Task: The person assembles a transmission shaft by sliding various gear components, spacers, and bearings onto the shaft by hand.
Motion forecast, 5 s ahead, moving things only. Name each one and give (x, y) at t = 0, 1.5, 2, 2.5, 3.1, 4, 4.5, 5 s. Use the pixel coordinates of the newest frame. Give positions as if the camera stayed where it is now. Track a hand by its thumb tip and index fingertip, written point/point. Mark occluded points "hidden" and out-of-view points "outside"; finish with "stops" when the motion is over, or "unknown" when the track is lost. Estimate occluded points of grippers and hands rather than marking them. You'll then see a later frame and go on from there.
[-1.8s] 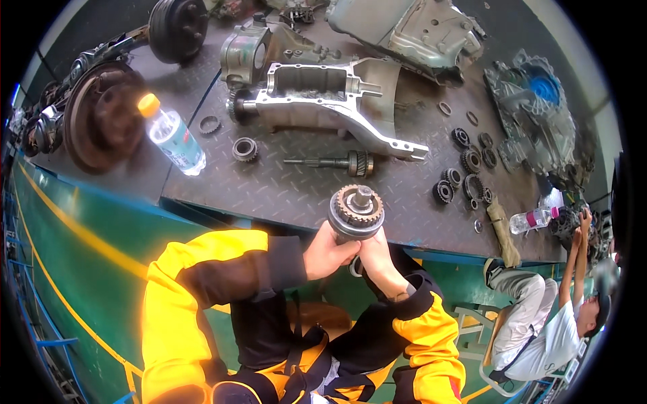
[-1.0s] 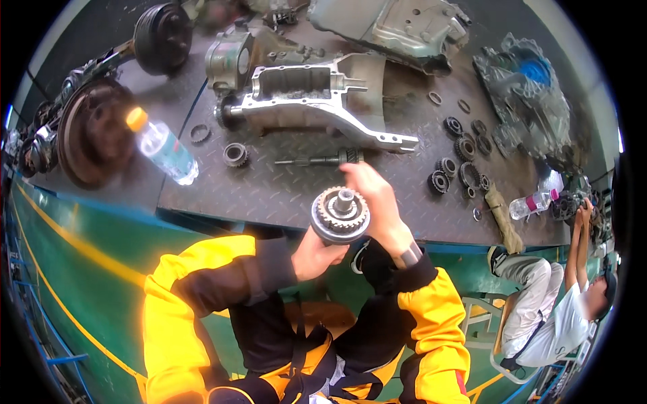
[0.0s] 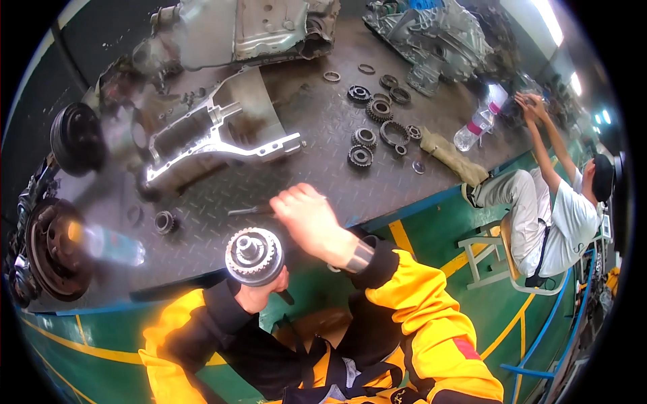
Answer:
long splined main shaft with gears: (254, 257) (332, 253) (326, 245) (331, 247) (239, 210) (210, 177) (206, 187) (211, 170)
short input shaft with helical gear: (265, 210) (335, 213) (333, 210) (368, 203) (308, 182) (236, 208) (228, 213) hidden
left hand: (286, 274)/(278, 276) (338, 272)/(342, 254) (326, 268)/(328, 263) (321, 273)/(328, 263) (209, 238)/(194, 232) (179, 151)/(180, 160) (184, 153)/(191, 146) (176, 174)/(168, 149)
right hand: (284, 213)/(281, 207) (349, 190)/(333, 174) (352, 202)/(336, 179) (392, 191)/(380, 158) (333, 172)/(319, 162) (242, 211)/(225, 214) (214, 214)/(228, 154) (220, 214)/(230, 158)

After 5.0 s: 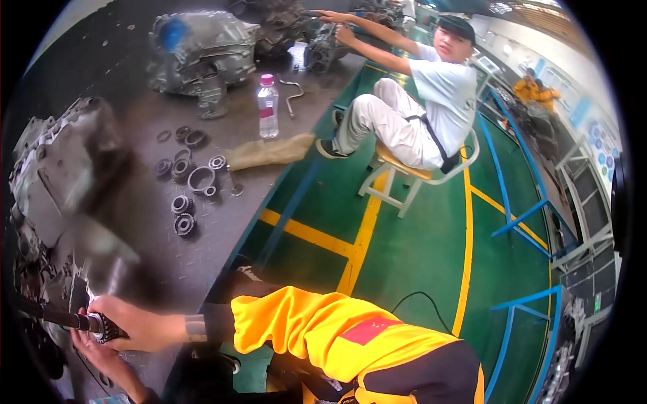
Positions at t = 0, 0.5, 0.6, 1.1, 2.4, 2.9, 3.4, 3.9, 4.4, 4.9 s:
long splined main shaft with gears: (96, 324) (99, 308) (98, 313) (102, 325) (99, 320) (98, 323) (100, 332) (97, 342) (99, 330) (103, 315)
dark helical gear with wide bore: (183, 133) (183, 133) (183, 133) (183, 133) (183, 133) (183, 133) (183, 133) (184, 133) (167, 131) hidden
small steel spacer collar: (210, 190) (210, 190) (210, 190) hidden (201, 195) (204, 203) stops
left hand: (86, 340)/(73, 325) (108, 312)/(90, 296) (105, 317)/(88, 301) (112, 323)/(96, 308) (105, 315)/(87, 312) (105, 321)/(88, 316) (109, 335)/(90, 322) (103, 350)/(83, 331) (107, 335)/(89, 320) (110, 311)/(94, 305)
right hand: (116, 349)/(91, 314) (127, 334)/(94, 290) (129, 338)/(93, 293) (154, 208)/(149, 206) (205, 199)/(209, 185) (208, 207)/(214, 193) (184, 149)/(186, 140) (180, 142)/(193, 123) (158, 142)/(175, 127) unknown

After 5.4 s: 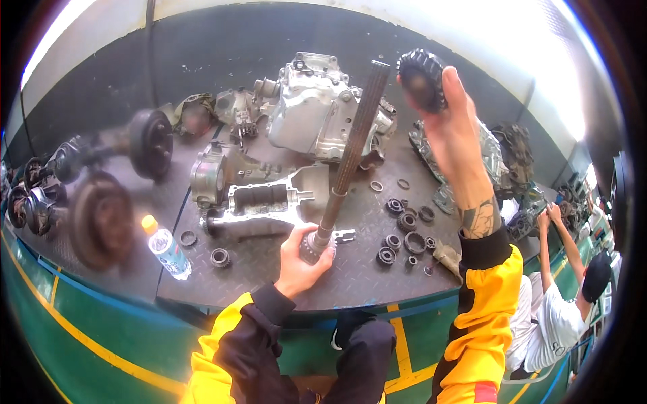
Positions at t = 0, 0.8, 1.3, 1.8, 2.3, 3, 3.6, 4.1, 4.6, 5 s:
long splined main shaft with gears: (319, 241) (304, 240) (305, 242) (314, 239) (326, 241) (322, 242) (308, 234) (303, 239) stops
dark helical gear with wide bore: (422, 81) (366, 266) stops
small cylindrical bearing sleeve: (404, 202) (404, 202) (403, 202) (409, 133) (378, 47) (376, 73) (300, 231) (305, 237) (307, 236) (310, 236)
left hand: (333, 250)/(320, 230) (315, 249)/(302, 228) (321, 259)/(303, 229) (327, 251)/(311, 225) (337, 251)/(323, 229) (333, 252)/(320, 230) (326, 248)/(304, 223) (321, 250)/(301, 228) stops
right hand: (454, 67)/(411, 65) (363, 280)/(369, 258) (411, 209)/(403, 197) (411, 141)/(412, 133) (406, 48)/(376, 35) (394, 79)/(378, 59) (321, 236)/(313, 217) (399, 252)/(398, 250) (411, 238)/(408, 234) (409, 253)/(413, 248)

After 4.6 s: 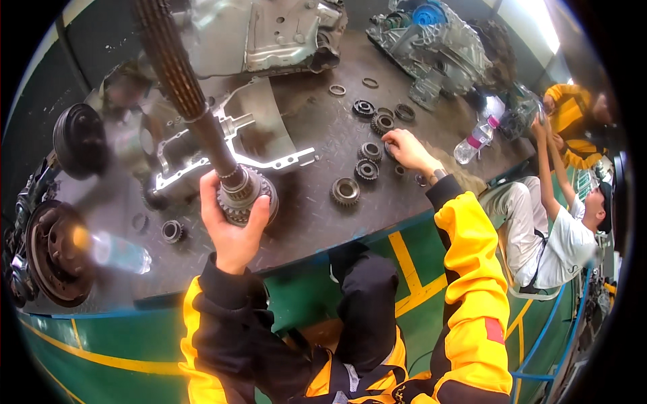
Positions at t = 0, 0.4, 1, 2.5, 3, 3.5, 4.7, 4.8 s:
long splined main shaft with gears: (239, 188) (242, 185) (256, 180) (254, 183) (272, 178) (280, 178) (280, 157) (280, 159)
dark helical gear with wide bore: (346, 191) (346, 191) (346, 191) (347, 190) (358, 74) hidden (253, 184) (255, 184)
small cylindrical bearing sleeve: (237, 183) (239, 180) (231, 208) (213, 224) (174, 247) (180, 263) hidden hidden
left hand: (266, 198)/(233, 171) (271, 195)/(235, 169) (283, 191)/(247, 167) (282, 188)/(248, 169) (297, 189)/(265, 165) (302, 192)/(270, 166) (310, 202)/(246, 152) (309, 201)/(244, 148)
right hand: (394, 145)/(389, 140) (395, 163)/(398, 156) (397, 173)/(399, 165) (338, 203)/(361, 183) (351, 103)/(364, 65) unknown

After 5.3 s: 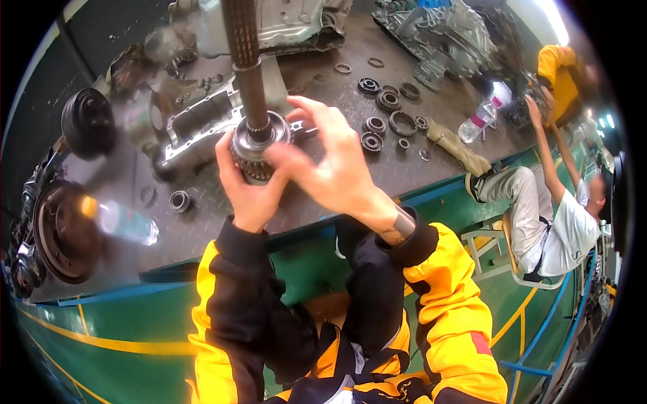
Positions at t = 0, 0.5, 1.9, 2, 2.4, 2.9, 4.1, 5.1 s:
long splined main shaft with gears: (259, 129) (234, 161) (253, 127) (254, 126) (243, 124) (244, 128) (228, 127) (239, 127)
dark helical gear with wide bore: (261, 139) (248, 166) (255, 139) (255, 137) (245, 137) (247, 144) (231, 144) (246, 144)
thin dark synchronizer ring: (375, 63) (375, 63) hidden hidden outside (238, 115) (232, 132) (247, 129)
left hand: (291, 161)/(240, 127) (278, 179)/(216, 151) (281, 149)/(242, 122) (282, 150)/(244, 124) (276, 152)/(237, 128) (277, 151)/(238, 125) (260, 152)/(226, 126) (265, 155)/(235, 129)
right hand: (277, 153)/(296, 103) (384, 84)/(389, 83) unknown

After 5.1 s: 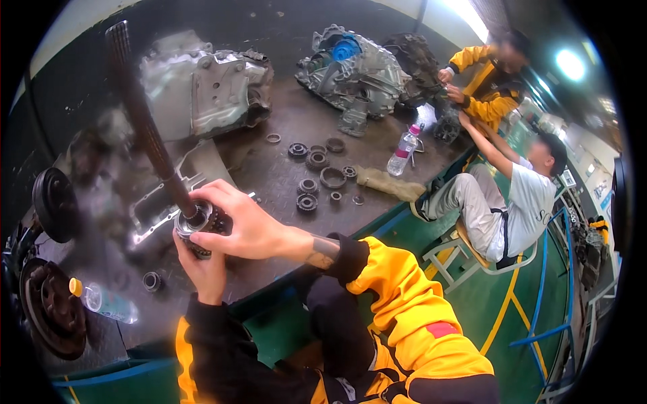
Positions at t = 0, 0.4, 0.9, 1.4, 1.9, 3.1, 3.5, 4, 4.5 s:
long splined main shaft with gears: (191, 213) (208, 208) (212, 209) (221, 213) (215, 211) (190, 216) (198, 216) (201, 221) (195, 222)
dark helical gear with wide bore: (199, 227) (212, 222) (211, 226) (219, 230) (215, 227) (197, 227) (204, 229) (206, 234) (201, 233)
thin dark synchronizer ring: (197, 217) (208, 213) (205, 216) (216, 219) (211, 217) (193, 218) (200, 219) (203, 224) (198, 224)
left hand: (216, 234)/(188, 215) (229, 230)/(194, 209) (236, 231)/(198, 208) (244, 234)/(205, 208) (238, 234)/(201, 210) (221, 235)/(186, 219) (227, 235)/(190, 216) stops
right hand: (200, 243)/(195, 192) (208, 240)/(201, 195) (213, 238)/(203, 198) (219, 241)/(213, 201) (213, 241)/(208, 201) (247, 261)/(244, 251) (239, 270)/(230, 247) (238, 271)/(233, 259) (240, 273)/(230, 254)

